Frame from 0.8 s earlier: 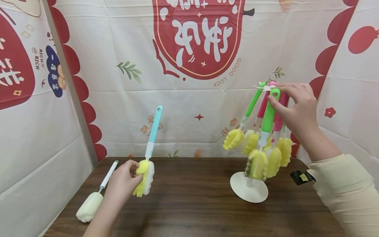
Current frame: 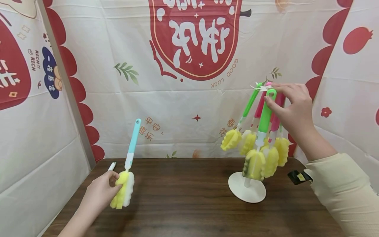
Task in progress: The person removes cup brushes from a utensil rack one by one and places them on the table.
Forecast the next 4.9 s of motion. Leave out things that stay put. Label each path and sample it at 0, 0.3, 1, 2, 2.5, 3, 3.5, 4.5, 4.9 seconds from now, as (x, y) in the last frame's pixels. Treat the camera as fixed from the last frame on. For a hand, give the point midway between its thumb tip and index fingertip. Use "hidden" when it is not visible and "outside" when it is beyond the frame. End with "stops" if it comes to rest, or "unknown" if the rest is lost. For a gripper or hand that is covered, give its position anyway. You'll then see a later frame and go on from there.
blue-handled sponge cup brush: (129, 164) (123, 171) (115, 182) (118, 185) (117, 188) (116, 189) stops
left hand: (126, 183) (121, 189) (112, 198) (115, 198) (115, 198) (116, 197) (116, 196) (130, 181) (145, 174)

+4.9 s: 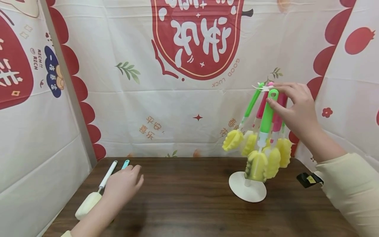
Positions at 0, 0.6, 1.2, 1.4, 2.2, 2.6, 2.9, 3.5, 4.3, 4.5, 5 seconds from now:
green-handled sponge cup brush: (263, 138) (263, 138) (263, 138) (263, 138) (263, 138) (263, 138) (263, 138) (263, 138) (233, 128) stops
white rotating utensil rack: (258, 142) (258, 142) (258, 141) (258, 141) (257, 141) (254, 143) (252, 142) (249, 142) (247, 141) stops
left hand: (146, 173) (168, 160) (187, 153) (193, 155) (208, 160) (212, 162) (213, 163) (222, 163) (232, 154) (231, 153) (229, 154)
right hand: (277, 93) (281, 92) (284, 86) (281, 86) (277, 88) (271, 88) (267, 89) (262, 90) (258, 89) stops

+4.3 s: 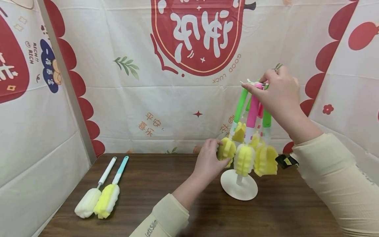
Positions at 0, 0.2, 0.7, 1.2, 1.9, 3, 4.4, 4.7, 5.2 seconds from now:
green-handled sponge cup brush: (233, 128) (232, 128) (231, 128) (231, 129) (228, 127) (218, 121) (218, 129) (214, 133) (191, 152)
left hand: (232, 152) (231, 151) (229, 152) (227, 152) (222, 147) (220, 147) (212, 152) (206, 156) (190, 169)

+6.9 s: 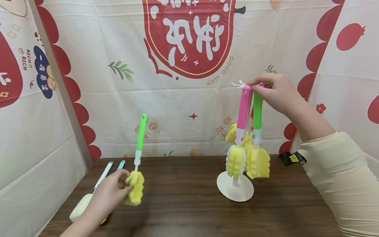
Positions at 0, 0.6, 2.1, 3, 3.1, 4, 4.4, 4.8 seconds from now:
green-handled sponge cup brush: (138, 159) (130, 168) (128, 183) (128, 187) (128, 187) (125, 188) stops
left hand: (137, 183) (130, 190) (128, 200) (129, 202) (128, 203) (128, 201) (128, 200) (130, 197)

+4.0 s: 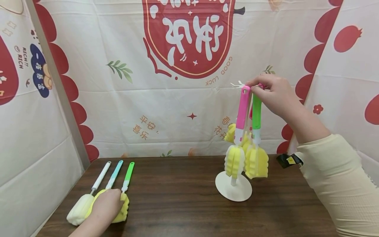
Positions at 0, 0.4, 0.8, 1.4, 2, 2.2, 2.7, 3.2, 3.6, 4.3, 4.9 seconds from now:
pink-handled sponge cup brush: (239, 134) (239, 134) (239, 134) (239, 134) (239, 134) (239, 134) (239, 134) (239, 134) (239, 134) (239, 134) (224, 129)
left hand: (127, 201) (127, 200) (129, 197) (151, 188) (172, 180) (181, 177) (198, 172) (206, 168) (214, 166) (221, 154) (226, 152)
right hand: (254, 87) (254, 87) (254, 87) (252, 88) (252, 88) (251, 88) (248, 88) (246, 88) stops

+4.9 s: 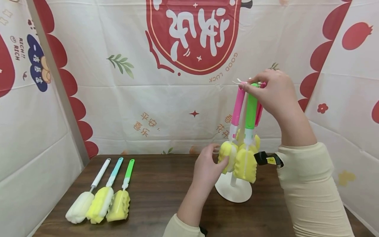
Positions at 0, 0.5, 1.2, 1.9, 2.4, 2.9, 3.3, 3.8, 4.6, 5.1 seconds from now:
pink-handled sponge cup brush: (233, 130) (232, 131) (231, 133) (233, 127) (234, 128) (227, 136) (229, 134) (226, 136) (215, 152) (207, 153)
left hand: (230, 151) (231, 153) (230, 156) (227, 153) (227, 155) (225, 158) (225, 158) (222, 160) (209, 168) (200, 170)
right hand: (251, 84) (252, 84) (252, 84) (253, 81) (255, 81) (257, 82) (257, 82) (262, 82) stops

